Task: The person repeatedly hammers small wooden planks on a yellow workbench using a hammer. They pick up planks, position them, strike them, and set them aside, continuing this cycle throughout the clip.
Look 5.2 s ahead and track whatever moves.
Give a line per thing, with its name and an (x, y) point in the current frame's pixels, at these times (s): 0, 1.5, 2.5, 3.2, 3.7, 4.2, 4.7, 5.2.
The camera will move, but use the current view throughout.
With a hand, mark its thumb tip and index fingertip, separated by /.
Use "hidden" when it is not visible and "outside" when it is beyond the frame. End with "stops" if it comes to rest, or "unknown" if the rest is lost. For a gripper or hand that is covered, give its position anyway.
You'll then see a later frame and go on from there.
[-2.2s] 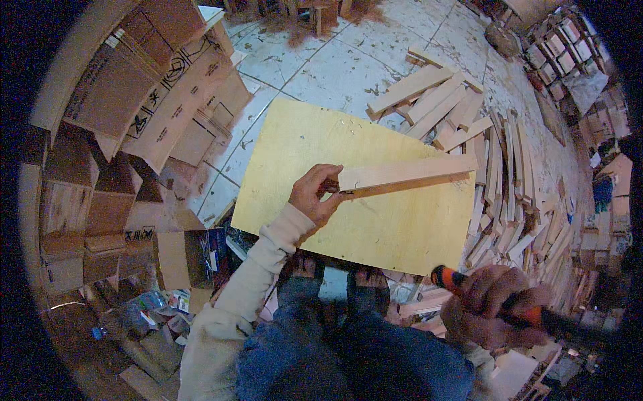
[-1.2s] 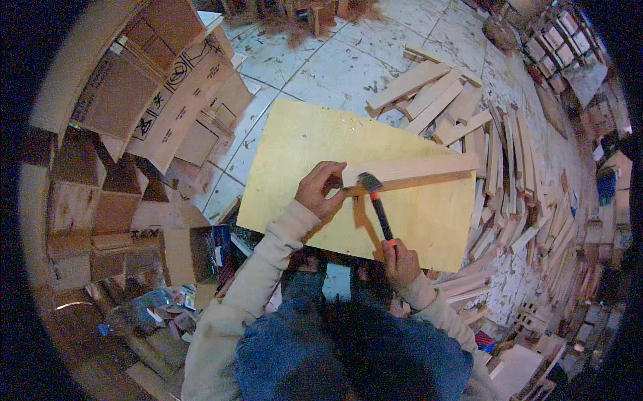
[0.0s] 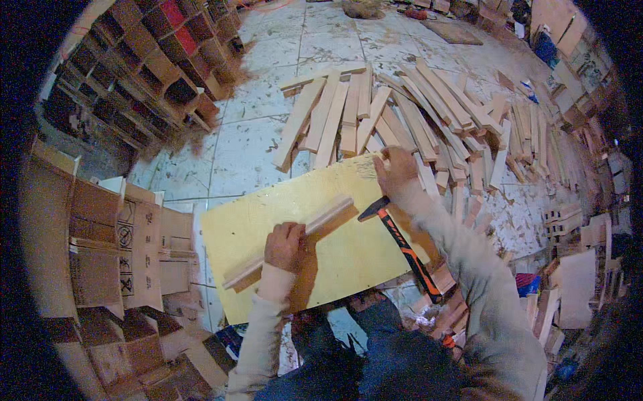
wooden plank nailed to plywood strip: (293, 240) (275, 261) hidden hidden hidden hidden hidden hidden
pale wooden plank: (387, 140) (272, 236) (256, 235) (254, 233) (256, 232) (256, 232) (254, 233) (252, 238)
left hand: (303, 237)/(300, 226) (200, 271)/(202, 265) (207, 285)/(197, 283) (203, 281)/(195, 274) (184, 327)/(179, 322) (231, 350)/(229, 343) (193, 339)/(189, 336) (296, 199)/(295, 195)
right hand: (375, 159)/(386, 151) (371, 224)/(351, 209) (327, 208)/(320, 196) (327, 207)/(315, 196) (324, 214)/(309, 200) (325, 214)/(310, 202) (323, 215)/(308, 201) (328, 218)/(314, 204)

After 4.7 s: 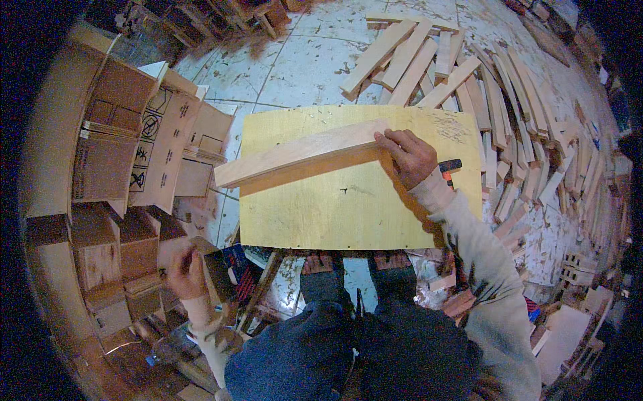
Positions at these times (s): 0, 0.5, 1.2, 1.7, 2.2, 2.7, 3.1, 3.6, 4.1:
hammer with orange and black handle: (447, 175) (447, 175) (443, 165) (562, 245) (457, 224) (526, 286) (391, 189) (366, 194) (371, 199)
pale wooden plank: (301, 150) (297, 155) (304, 154) (306, 154) (306, 152) (311, 149) (375, 132) stops
left hand: (195, 252)/(192, 248) (366, 127)/(365, 122) (371, 143)/(365, 125) (357, 131)/(353, 108) (346, 131)/(344, 103) (271, 184)/(259, 153) (242, 211)/(225, 196) (230, 271)/(229, 268) (236, 279)/(234, 269)
right hand: (388, 154)/(379, 134) (392, 160)/(383, 139) (449, 209)/(444, 214) (575, 253)/(539, 258) (413, 207)/(419, 199) (516, 295)/(479, 264) (399, 217)/(402, 232) (384, 219)/(391, 236) (391, 225)/(395, 236)

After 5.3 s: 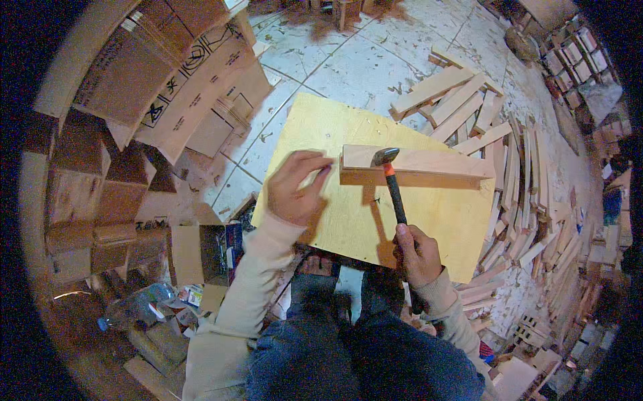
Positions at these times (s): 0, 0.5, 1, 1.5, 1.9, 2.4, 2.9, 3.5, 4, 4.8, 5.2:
hammer with orange and black handle: (398, 206) (414, 210) (440, 214) (430, 211) (418, 213) (415, 231) (449, 252) (443, 269) stops
wooden plank nailed to plywood strip: hidden hidden hidden hidden hidden hidden (474, 215) (536, 284) (491, 381) (486, 382) (486, 382)
pale wooden plank: (420, 161) (420, 164) (427, 169) (437, 170) (438, 171) (439, 172) (489, 195) (541, 275) (498, 382) (491, 388) (491, 388)
left hand: (322, 175)/(325, 163) (359, 166)/(353, 151) (354, 181)/(360, 150) (365, 188)/(368, 158) (365, 190)/(367, 161) (364, 193)/(366, 161) (454, 232)/(463, 183) (446, 210)/(447, 168) (421, 201)/(423, 189) (379, 199)/(381, 190) (352, 193)/(350, 184)
right hand: (400, 225)/(397, 243) (405, 235)/(398, 246) (429, 244)/(424, 257) (429, 248)/(425, 262) (418, 235)/(416, 254) (411, 261)/(416, 269) (457, 257)/(488, 246) (518, 302)/(537, 296) (468, 393)/(490, 390) (481, 300)/(491, 295) (512, 210)/(523, 217)

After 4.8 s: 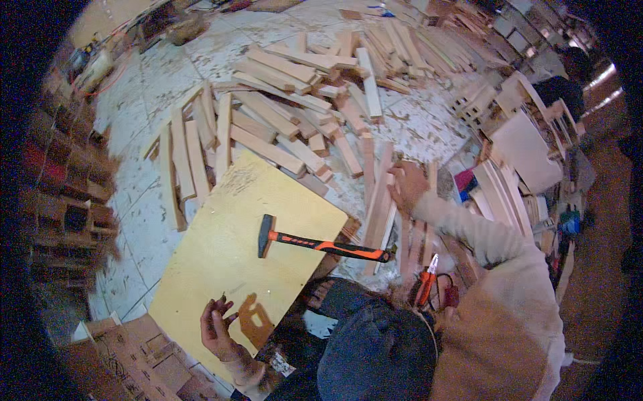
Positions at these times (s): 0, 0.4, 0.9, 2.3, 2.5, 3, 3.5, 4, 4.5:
pale wooden plank: hidden (300, 103) (218, 226) (159, 289) (181, 294) (207, 277) (206, 294) (202, 298) (201, 300)
layered plywood strip: hidden hidden hidden (211, 281) (216, 285) (213, 287) (214, 305) (210, 309) hidden
left hand: (213, 312)/(213, 300) (207, 328)/(207, 318) (216, 312)/(193, 294) (177, 335)/(163, 327) (190, 327)/(177, 318) (212, 310)/(200, 299) (214, 354)/(199, 357) (207, 358)/(197, 360) (204, 363)/(195, 363)
right hand: (391, 188)/(390, 172) (310, 115)/(324, 101) (283, 231)/(276, 201) (218, 283)/(205, 284) (226, 280)/(213, 273) (236, 236)/(222, 223) (237, 234)/(226, 228) (235, 233)/(225, 228) (234, 238)/(224, 232)

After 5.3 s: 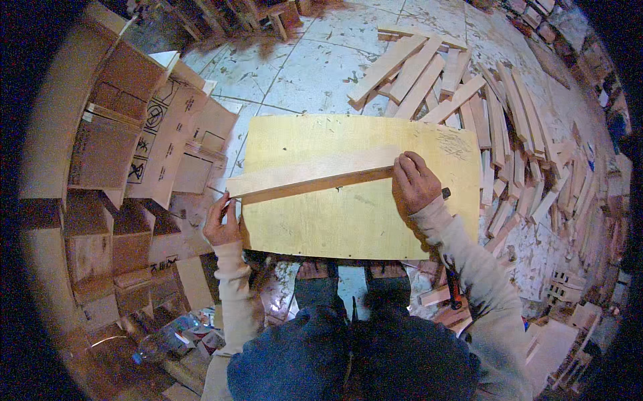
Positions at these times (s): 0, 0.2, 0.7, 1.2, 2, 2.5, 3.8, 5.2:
hammer with orange and black handle: (452, 276) (452, 276) (452, 276) (452, 276) (441, 223) (434, 200) (418, 197) (376, 203)
pale wooden plank: (311, 168) (313, 169) (315, 168) (315, 170) (316, 172) (313, 173) (324, 165) (389, 156)
left hand: (229, 206)/(223, 196) (200, 245)/(191, 240) (223, 279)/(221, 271) (197, 254)/(190, 240) (386, 166)/(384, 157) (382, 165)/(378, 148) (288, 188)/(278, 160) (224, 275)/(223, 270)
right hand: (401, 177)/(397, 162) (401, 180)/(398, 166) (400, 176)/(398, 166) (398, 177)/(397, 163) (432, 225)/(444, 216) (434, 236)/(428, 247) (421, 225)/(424, 235) (382, 233)/(387, 244)

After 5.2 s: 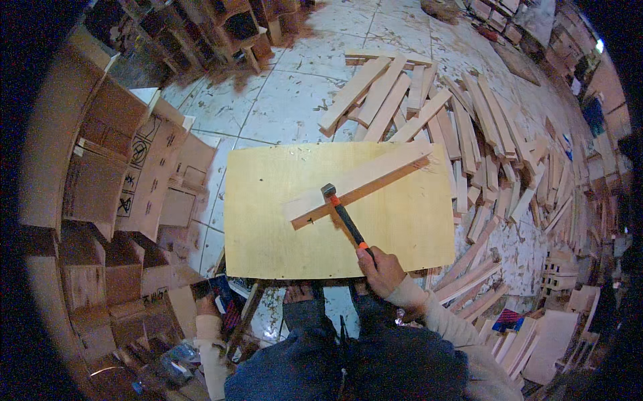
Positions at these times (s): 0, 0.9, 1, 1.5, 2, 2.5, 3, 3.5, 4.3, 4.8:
hammer with orange and black handle: (350, 225) (353, 223) (353, 223) (358, 223) (356, 232) (366, 234) (378, 217) (397, 230) (423, 255) (423, 255)
pale wooden plank: (360, 178) (360, 178) (360, 178) (363, 178) (359, 177) (364, 181) (366, 184) (362, 186) (353, 207) (338, 218)
layered plywood strip: hidden hidden hidden hidden hidden hidden hidden hidden (354, 190) (337, 207)
left hand: (215, 304)/(213, 299) (200, 276)/(196, 266) (233, 249)/(232, 240) (302, 216)/(297, 206) (299, 222)/(285, 197) (306, 229)/(298, 202) (308, 231)/(300, 205) (302, 234)/(289, 207) (347, 199)/(351, 183) (286, 222)/(281, 206)
right hand: (360, 251)/(366, 262) (360, 254)/(367, 261) (360, 253)/(368, 262) (361, 259)/(367, 263) (369, 258)/(378, 266) (384, 266)/(394, 275) (388, 260)/(391, 272) (393, 263)/(398, 260) (456, 193)/(467, 189) (478, 157)/(482, 158)

